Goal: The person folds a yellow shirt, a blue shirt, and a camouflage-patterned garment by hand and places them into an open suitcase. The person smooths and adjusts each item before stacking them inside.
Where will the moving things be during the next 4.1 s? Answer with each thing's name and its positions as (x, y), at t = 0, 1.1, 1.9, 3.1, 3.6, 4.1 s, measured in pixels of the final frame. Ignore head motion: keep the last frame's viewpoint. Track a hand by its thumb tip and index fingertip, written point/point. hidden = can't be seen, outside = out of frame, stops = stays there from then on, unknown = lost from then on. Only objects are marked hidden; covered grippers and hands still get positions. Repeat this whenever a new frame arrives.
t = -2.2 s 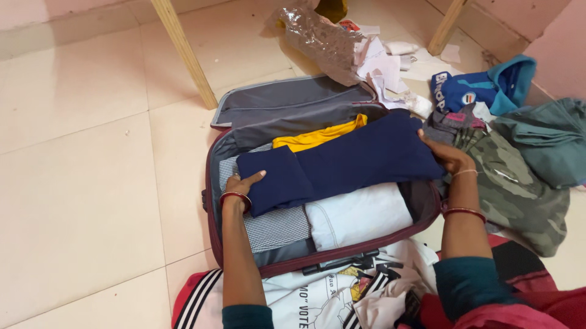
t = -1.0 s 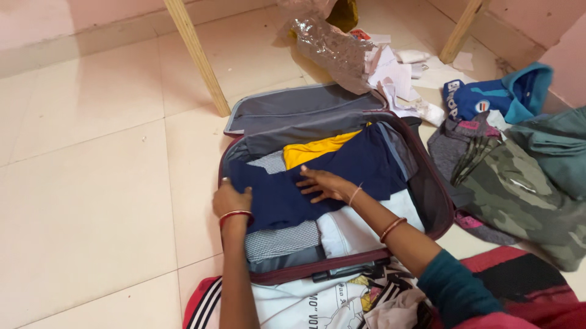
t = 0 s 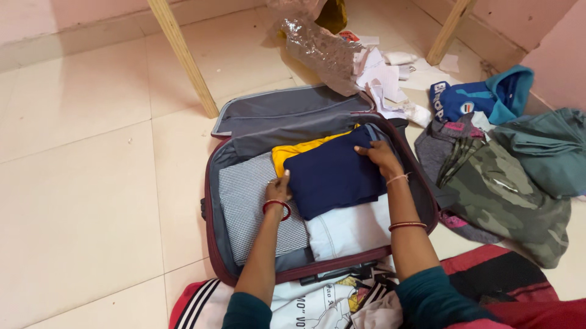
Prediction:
navy blue polo shirt: (333, 174) (331, 174) (333, 170) (329, 174) (340, 171) (285, 148)
left hand: (287, 172)/(286, 179) (304, 181)/(300, 178) (281, 168)/(286, 170) (294, 170)/(293, 166) (304, 177)/(317, 171) (215, 177)/(263, 188)
right hand: (356, 149)/(367, 145) (359, 145)/(371, 138) (295, 171)/(307, 169) (316, 150)/(320, 169) (333, 160)/(335, 159) (325, 139)/(315, 137)

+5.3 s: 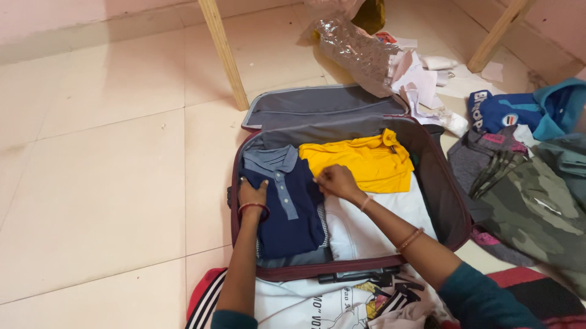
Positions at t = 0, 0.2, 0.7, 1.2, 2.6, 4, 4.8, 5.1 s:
left hand: (266, 181)/(242, 177) (265, 169)/(251, 174) (269, 181)/(255, 181) (260, 182)/(253, 177) (292, 185)/(274, 164) (287, 224)/(271, 170) (293, 205)/(275, 169) (379, 174)/(362, 151)
right hand: (312, 178)/(320, 184) (297, 187)/(308, 185) (308, 180)/(320, 172) (308, 186)/(305, 186) (296, 195)/(298, 169) (312, 229)/(310, 213) (385, 204)/(379, 190) (461, 183)/(460, 176)

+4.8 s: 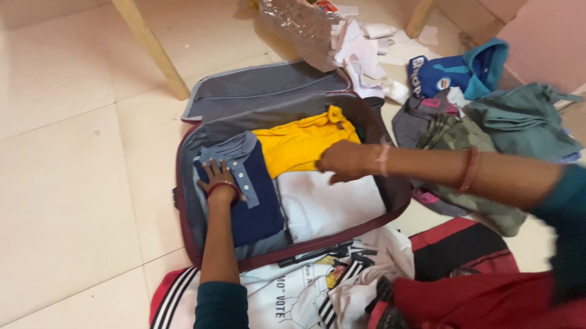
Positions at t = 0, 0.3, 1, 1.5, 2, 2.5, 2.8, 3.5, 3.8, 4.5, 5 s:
navy blue polo shirt: (244, 190) (213, 287) stops
camouflage garment: (467, 160) (467, 160) (475, 164) (453, 92) (277, 155) (291, 166) (281, 149) (290, 161) (295, 163) (290, 186) (292, 182)
left hand: (246, 195)/(222, 160) (327, 153)/(308, 132) (356, 186)/(349, 158) (328, 149)/(319, 135) (205, 148)/(218, 144) (270, 152)/(261, 148) (211, 149)/(208, 138) (313, 214)/(303, 184) (276, 196)/(265, 179) (251, 180)/(220, 160) (304, 194)/(267, 160)
right hand: (332, 185)/(325, 172) (401, 154)/(400, 146) (445, 158)/(431, 152) (465, 47)/(474, 21) (309, 141)/(304, 130) (301, 143)/(297, 140) (348, 108)/(339, 104) (310, 146)/(309, 109) (333, 130)/(327, 123) (300, 153)/(297, 136) (283, 153)/(279, 141)

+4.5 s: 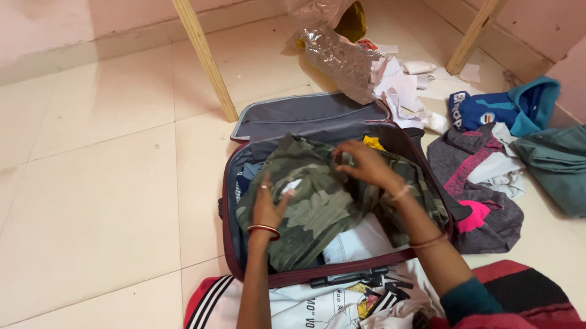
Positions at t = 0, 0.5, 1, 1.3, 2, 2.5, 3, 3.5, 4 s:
camouflage garment: (330, 196) (331, 196) (332, 192) (330, 195) (322, 181) (326, 187) (330, 196) (338, 200) (340, 203)
left hand: (292, 191)/(266, 171) (340, 210)/(307, 176) (323, 191)/(301, 168) (269, 173)/(271, 171) (250, 176)/(221, 159) (301, 189)/(302, 174) (298, 180)/(303, 169) (293, 168)/(283, 161) (340, 177)/(319, 163)
right hand: (339, 171)/(337, 154) (323, 170)/(320, 159) (332, 153)/(323, 155) (318, 177)/(319, 172) (405, 132)/(391, 134) (356, 142)/(356, 134) (323, 247)/(324, 244) (372, 173)/(366, 164) (361, 199)/(358, 188)

